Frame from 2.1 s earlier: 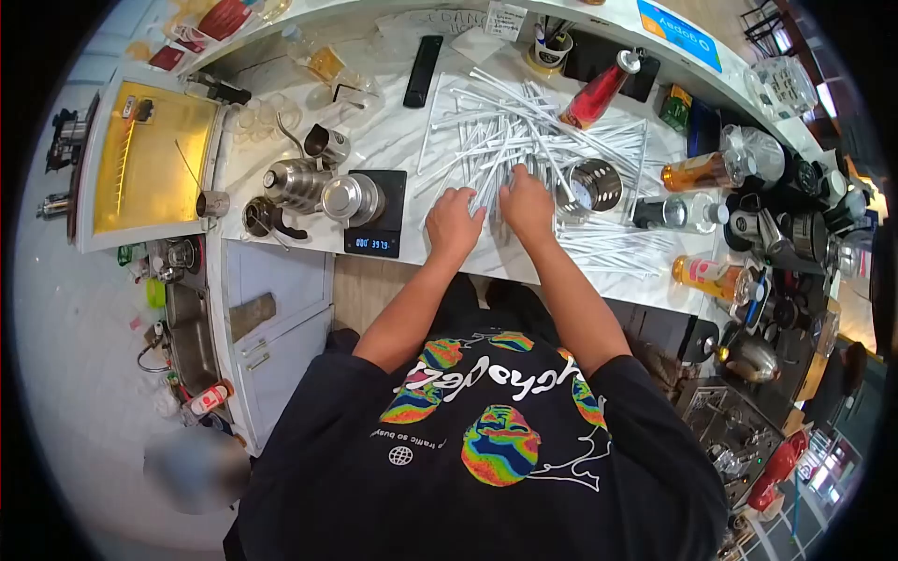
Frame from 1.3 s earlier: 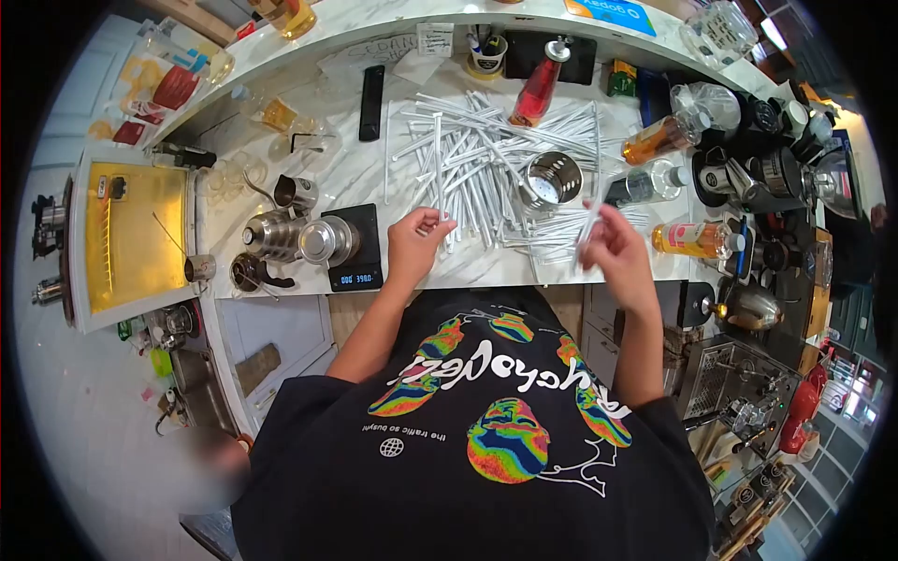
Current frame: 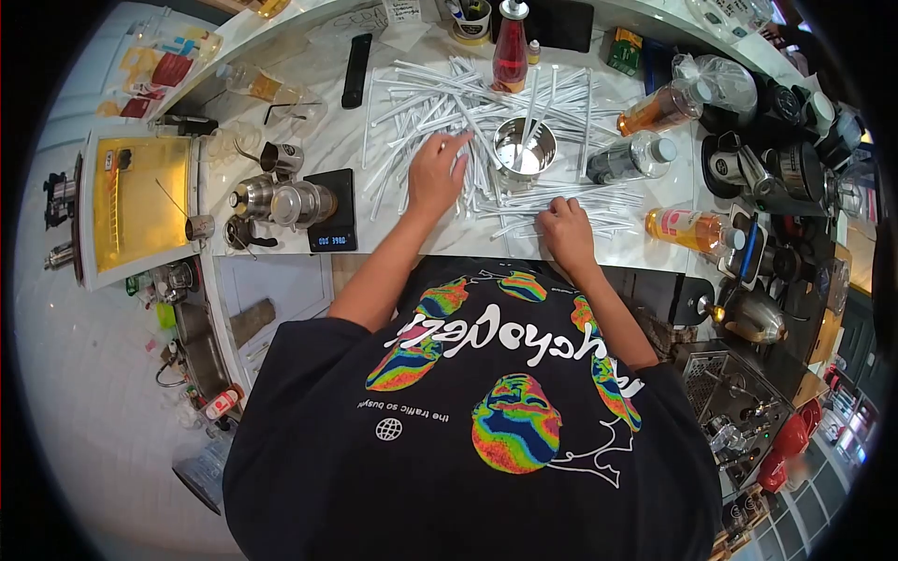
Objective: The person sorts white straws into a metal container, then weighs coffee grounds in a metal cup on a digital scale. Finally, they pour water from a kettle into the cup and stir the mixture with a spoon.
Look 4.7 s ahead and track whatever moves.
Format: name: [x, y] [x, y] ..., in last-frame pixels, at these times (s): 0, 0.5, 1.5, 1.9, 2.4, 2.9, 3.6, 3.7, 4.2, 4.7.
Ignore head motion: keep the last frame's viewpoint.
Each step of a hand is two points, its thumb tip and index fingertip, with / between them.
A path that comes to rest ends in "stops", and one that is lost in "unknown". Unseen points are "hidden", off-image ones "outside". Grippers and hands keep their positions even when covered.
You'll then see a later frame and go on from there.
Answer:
white wrapped straw: [540, 210] [615, 123] [523, 109] [523, 109] [523, 109] hidden hidden hidden hidden hidden
white wrapped straw: hidden hidden hidden [471, 166] [379, 187] [434, 104] [472, 106] [477, 107] [447, 78] [524, 116]
white wrapped straw: hidden hidden hidden hidden [563, 208] [584, 178] [511, 140] stops
left hand: [467, 161]/[471, 140] [458, 102]/[455, 93] [479, 180]/[473, 166] [481, 172]/[471, 175] [388, 176]/[384, 178] [366, 136]/[360, 133] [445, 114]/[430, 112] [451, 112]/[434, 109] [397, 97]/[377, 99] [504, 108]/[488, 92]
right hand: [546, 226]/[543, 220] [589, 136]/[598, 132] [550, 210]/[551, 201] [554, 210]/[554, 203] [560, 206]/[563, 201] [593, 129]/[582, 109] [576, 144]/[562, 137] [581, 147]/[568, 143] [581, 170]/[571, 168] [576, 174]/[568, 173]

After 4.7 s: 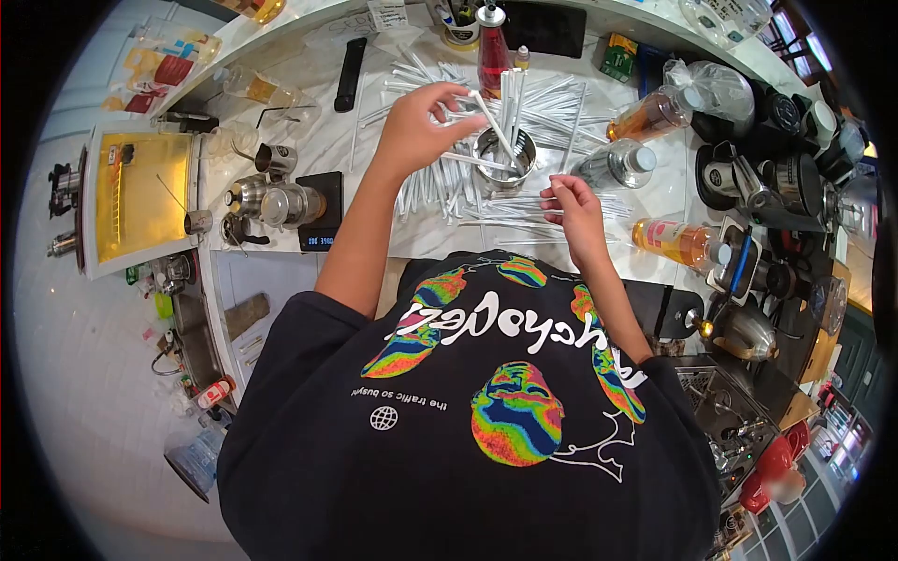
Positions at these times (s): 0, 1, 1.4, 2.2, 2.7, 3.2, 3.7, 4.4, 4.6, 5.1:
white wrapped straw: hidden [425, 193] [320, 138] [411, 144] [470, 132] [482, 126] [477, 124] hidden hidden hidden
white wrapped straw: hidden [538, 214] [565, 114] [526, 123] hidden hidden hidden hidden hidden hidden
left hand: [477, 117]/[464, 101] [430, 199]/[429, 189] [261, 159]/[237, 147] [427, 161]/[407, 141] [487, 116]/[483, 119] [491, 94]/[489, 98] [434, 197]/[418, 175] [266, 268]/[265, 260] [246, 269]/[243, 262] [243, 270]/[243, 263]
right hand: [555, 183]/[548, 181] [542, 219]/[544, 212] [537, 134]/[548, 121] [539, 151]/[548, 140] [509, 115]/[510, 104] [517, 124]/[527, 112] [522, 181]/[537, 157] [302, 230]/[313, 223] [285, 230]/[298, 233] [280, 225]/[283, 231]

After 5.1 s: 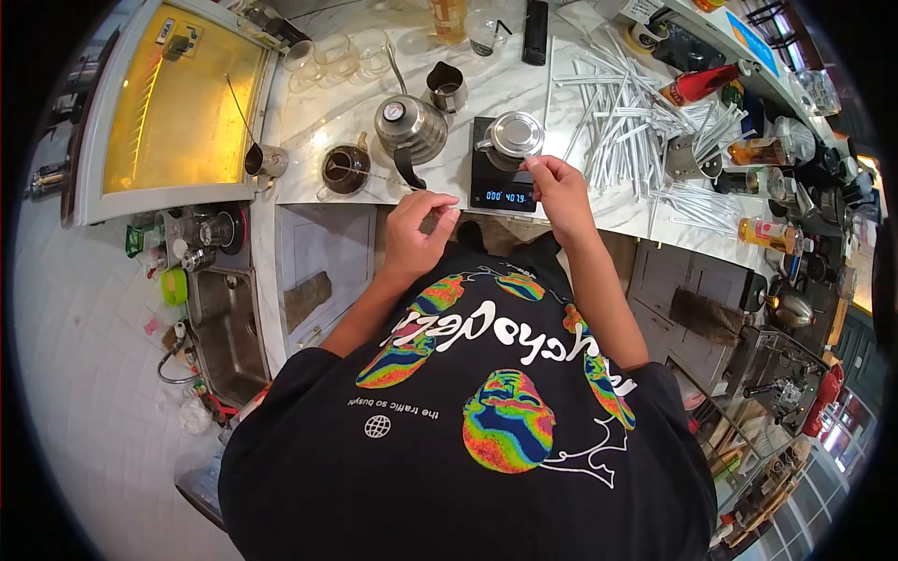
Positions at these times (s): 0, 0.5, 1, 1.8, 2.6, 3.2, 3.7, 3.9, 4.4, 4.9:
round metal filter lid: [518, 133] [581, 206] [573, 202] stops
long metal bar spoon: [372, 177] [372, 177] [372, 177] [372, 177] [312, 186] [353, 177] [405, 172] [527, 189] [564, 181] [566, 180]
left hand: [450, 210]/[450, 201] [453, 211]/[451, 202] [464, 226]/[464, 217] [333, 214]/[327, 209] [320, 203]/[316, 196] [319, 202]/[319, 195] [309, 210]/[302, 198] [315, 206]/[311, 190] [450, 178]/[445, 151] [482, 154]/[479, 138]
right hand: [529, 159]/[519, 170] [582, 228]/[573, 232] [571, 221]/[568, 225] [446, 201]/[457, 181] [346, 185]/[348, 180] [388, 164]/[390, 169] [480, 176]/[463, 178] [603, 229]/[579, 213] [598, 197]/[588, 191] [582, 190]/[575, 186]

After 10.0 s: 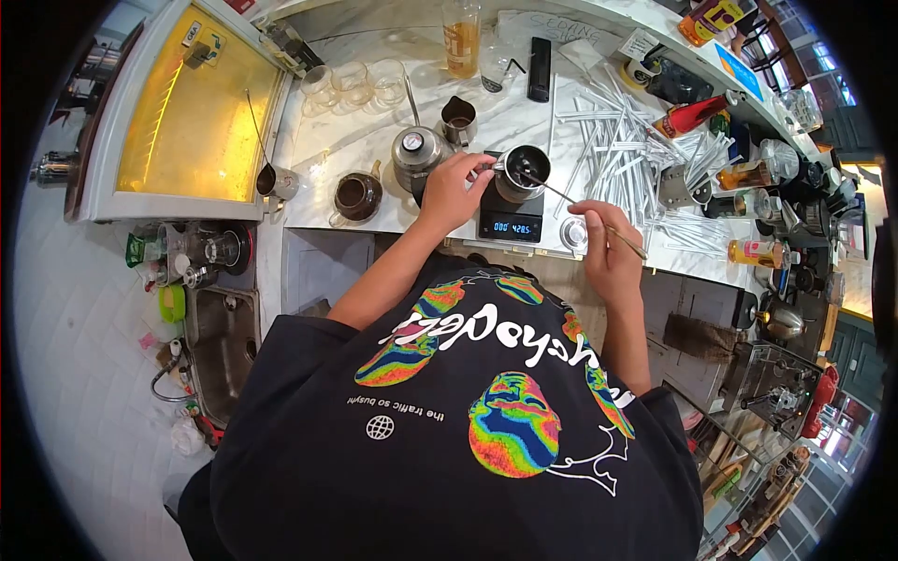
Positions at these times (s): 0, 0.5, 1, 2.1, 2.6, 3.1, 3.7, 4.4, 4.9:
long metal bar spoon: [579, 206] [595, 198] [601, 203] [597, 205] [599, 196] [598, 199] [601, 194] [598, 193] [584, 200]
right hand: [592, 214]/[580, 212] [613, 200]/[595, 200] [617, 205]/[600, 207] [609, 203]/[593, 205] [612, 198]/[596, 199] [612, 202]/[598, 201] [615, 198]/[600, 197] [611, 196]/[598, 196] [598, 201]/[586, 199]

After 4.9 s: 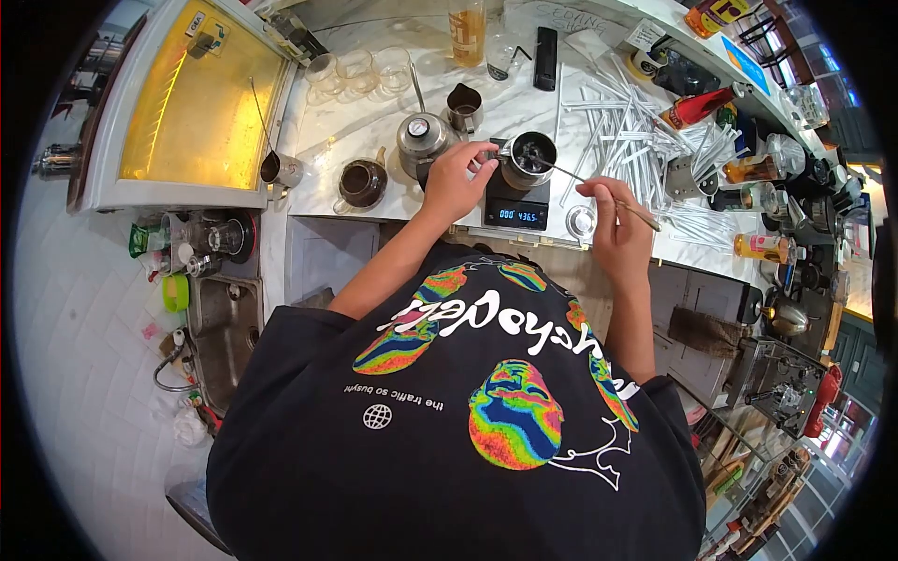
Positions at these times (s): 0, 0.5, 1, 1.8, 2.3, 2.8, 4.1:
long metal bar spoon: [591, 185] [601, 178] [604, 189] [597, 185] [602, 176] [609, 182] [624, 181]
right hand: [605, 186]/[593, 184] [612, 184]/[601, 182] [617, 190]/[603, 189] [609, 185]/[597, 185] [614, 180]/[601, 180] [622, 185]/[607, 185] [649, 189]/[631, 186]

